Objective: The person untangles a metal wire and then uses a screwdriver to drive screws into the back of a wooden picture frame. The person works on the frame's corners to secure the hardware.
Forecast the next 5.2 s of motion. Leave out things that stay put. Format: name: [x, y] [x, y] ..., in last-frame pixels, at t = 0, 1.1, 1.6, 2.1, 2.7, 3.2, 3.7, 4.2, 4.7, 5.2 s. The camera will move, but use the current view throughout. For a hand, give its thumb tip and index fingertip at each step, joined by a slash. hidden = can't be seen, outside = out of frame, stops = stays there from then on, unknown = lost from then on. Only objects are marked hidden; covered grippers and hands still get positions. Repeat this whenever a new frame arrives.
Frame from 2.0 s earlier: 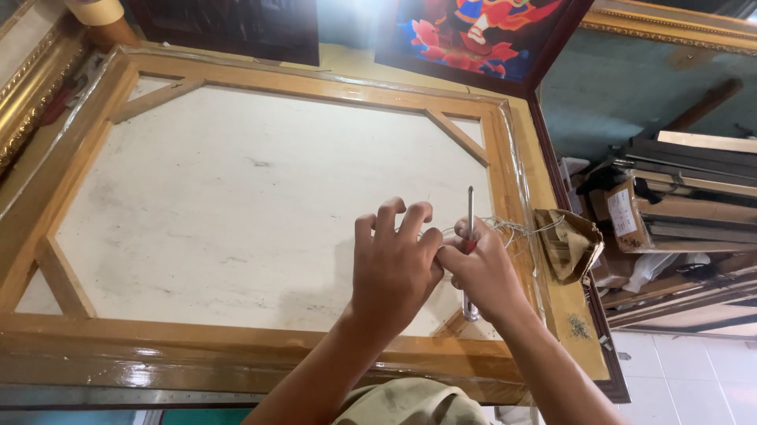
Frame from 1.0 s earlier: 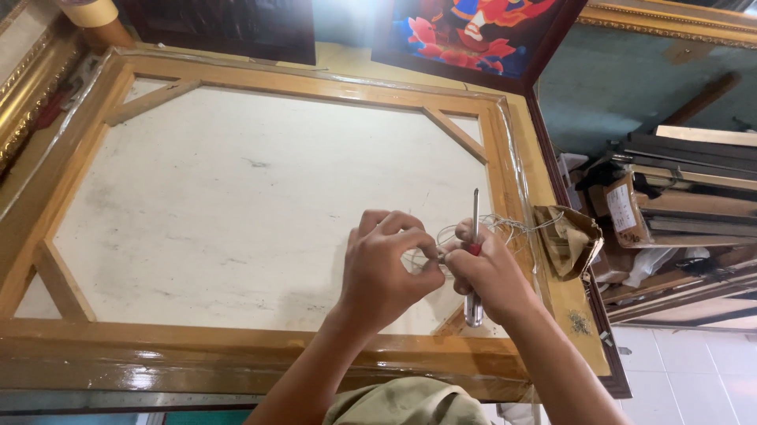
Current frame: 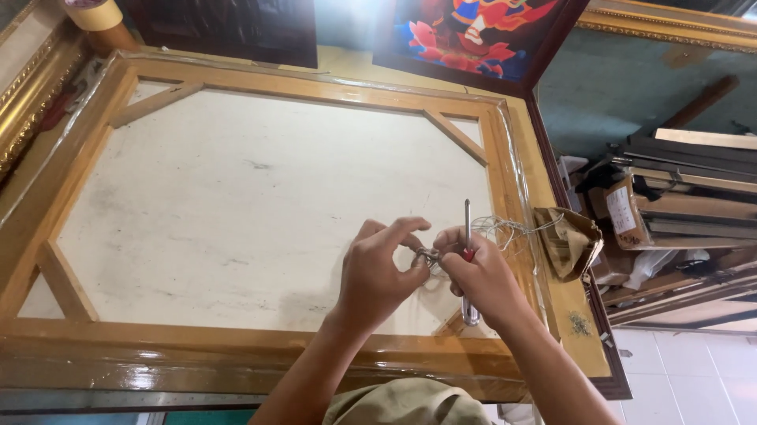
red and clear handled screwdriver: [468, 256] [470, 257] [478, 254] [473, 250] [520, 236] [486, 247] [499, 237] [550, 239] [535, 230] [507, 259]
tangled metal wire: [435, 254] [427, 248] [437, 250] [430, 247] [416, 236] [400, 244] [404, 226] [366, 234] stops
left hand: [418, 257]/[427, 235] [412, 245]/[419, 239] [419, 250]/[419, 245] [403, 260]/[395, 229] [237, 204]/[256, 222] [359, 236]/[350, 192] [401, 226]/[395, 230] [260, 221]/[249, 226] [457, 261]/[458, 239] [463, 244]/[465, 249]
right hand: [444, 262]/[438, 248] [428, 258]/[427, 242] [441, 252]/[438, 244] [450, 251]/[441, 246] [498, 241]/[492, 241] [468, 242]/[461, 239] [480, 233]/[474, 236] [537, 228]/[532, 232] [507, 226]/[509, 205] [463, 261]/[472, 245]

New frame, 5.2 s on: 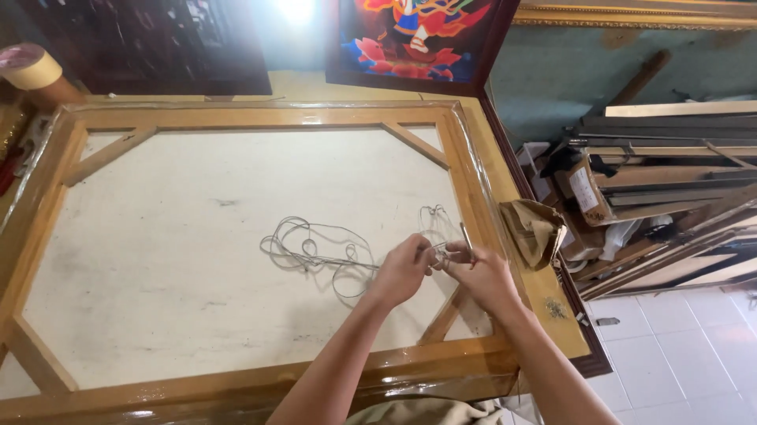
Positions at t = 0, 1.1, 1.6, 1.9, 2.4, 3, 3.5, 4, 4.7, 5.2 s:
red and clear handled screwdriver: [473, 259] [627, 251] [637, 267] [602, 251] [615, 250] [516, 287] [432, 232] [586, 135] outside outside
tangled metal wire: [337, 254] [383, 261] [423, 267] [423, 267] [423, 267] [363, 269] [367, 280] [334, 236] [572, 64] [613, 164]
small metal hanger clip: [440, 251] [589, 251] [606, 275] [578, 262] [589, 260] hidden hidden hidden hidden hidden
left hand: [430, 250]/[433, 254] [475, 277]/[439, 263] [562, 296]/[549, 297] [620, 321]/[606, 324] [570, 342]/[553, 339] [404, 310]/[399, 301] [378, 249]/[381, 257] [189, 151]/[199, 157] [303, 41]/[259, 74] [631, 26]/[604, 38]
right hand: [432, 267]/[440, 249] [597, 254]/[593, 248] [614, 275]/[610, 276] [592, 257]/[575, 253] [599, 254]/[588, 256] [494, 306]/[484, 300] [410, 252]/[403, 248] [552, 114]/[546, 126] outside outside

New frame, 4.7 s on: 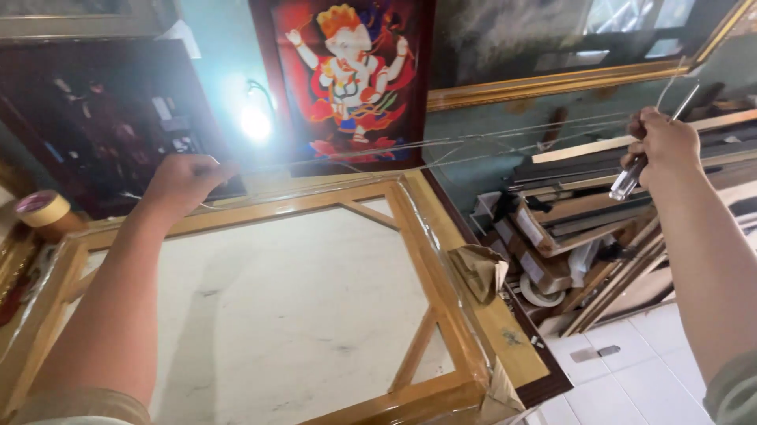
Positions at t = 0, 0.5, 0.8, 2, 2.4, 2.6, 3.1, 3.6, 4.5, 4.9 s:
red and clear handled screwdriver: [648, 148] [709, 203] [716, 186] [637, 190] [615, 225] [607, 239] [578, 285] [566, 293] [453, 181] [471, 219]
tangled metal wire: [438, 144] [516, 204] [550, 203] [552, 228] [544, 222] stops
left hand: [236, 166]/[206, 192] [476, 112]/[464, 121] [589, 143]/[585, 141] [598, 203]/[585, 201] unknown
right hand: [649, 111]/[638, 113] [693, 176]/[681, 181] [693, 169]/[683, 172] [623, 191]/[613, 198] unknown

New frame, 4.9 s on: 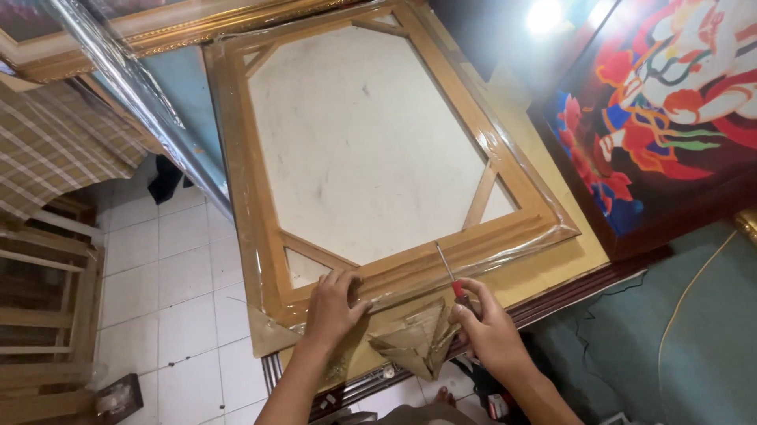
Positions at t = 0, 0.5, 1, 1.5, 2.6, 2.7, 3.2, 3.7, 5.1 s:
red and clear handled screwdriver: [458, 292] [381, 326] [367, 344] [338, 320] [305, 317] [305, 327] [317, 326] [316, 333] [372, 335]
left hand: [372, 304]/[363, 280] [337, 307]/[328, 266] [329, 315]/[327, 279] [331, 344]/[338, 323] [282, 328]/[296, 318] [284, 339]/[293, 333] [282, 339]/[311, 329] [300, 345]/[315, 342] [326, 306]/[330, 273]
right hand: [455, 309]/[453, 284] [368, 340]/[378, 324] [358, 354]/[372, 346] [341, 313]/[337, 309] [337, 327]/[331, 309] [315, 333]/[307, 306] [318, 330]/[312, 340] [327, 319]/[325, 329] [371, 338]/[376, 336]

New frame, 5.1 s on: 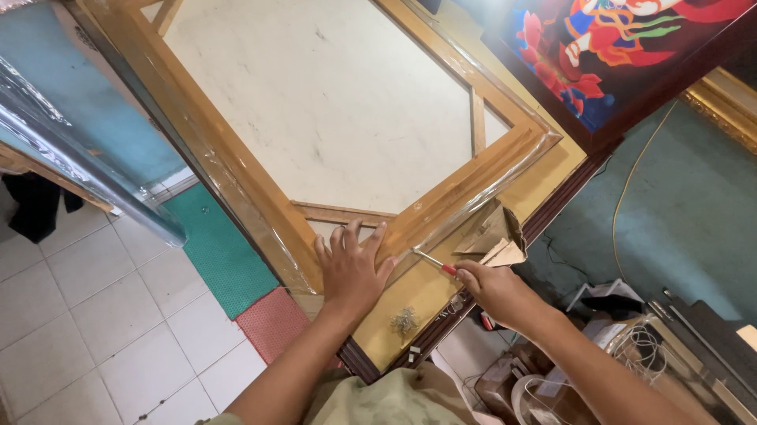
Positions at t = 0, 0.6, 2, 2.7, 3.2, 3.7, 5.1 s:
red and clear handled screwdriver: [451, 270] [449, 266] [410, 233] [420, 240] [407, 236] [445, 187] [438, 293]
left hand: [393, 259]/[381, 227] [394, 260]/[381, 227] [393, 264]/[378, 231] [392, 264]/[378, 231] [391, 263]/[376, 233] [392, 262]/[376, 228] [377, 287]/[372, 287]
right hand: [456, 272]/[450, 272] [453, 264]/[451, 278] [399, 252]/[408, 248] [410, 264]/[420, 255] [401, 262]/[414, 258] [426, 206]/[425, 209] [439, 307]/[426, 283]

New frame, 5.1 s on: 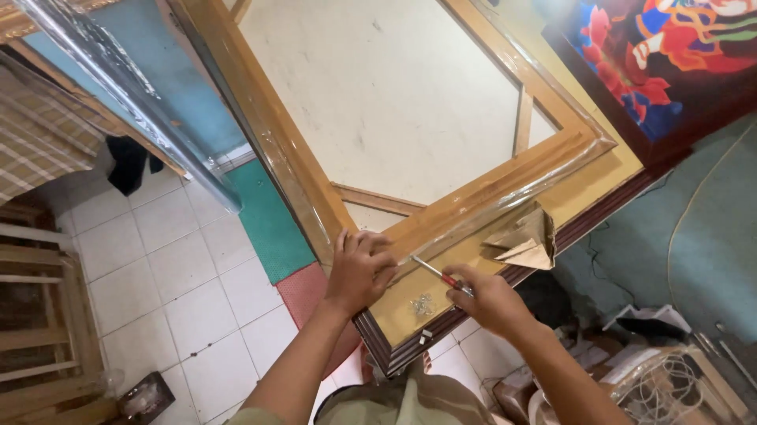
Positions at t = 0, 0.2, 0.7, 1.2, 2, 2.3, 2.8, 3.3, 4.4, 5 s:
red and clear handled screwdriver: [452, 282] [451, 278] [442, 275] [437, 265] [449, 241] [413, 247] [404, 244] [442, 262] [375, 289] [338, 316]
left hand: [397, 269]/[392, 268] [399, 268]/[393, 264] [396, 264]/[384, 228] [391, 264]/[381, 229] [388, 263]/[378, 228] [388, 264]/[376, 228] [388, 265]/[376, 229] [371, 254]/[374, 236] [341, 287]/[309, 255] [329, 282]/[302, 259]
right hand: [450, 295]/[443, 271] [455, 288]/[444, 276] [447, 286]/[435, 272] [436, 266]/[434, 264] [446, 243]/[449, 259] [399, 256]/[406, 249] [395, 255]/[406, 258] [420, 280]/[439, 285] [369, 298]/[371, 277] [335, 322]/[329, 311]

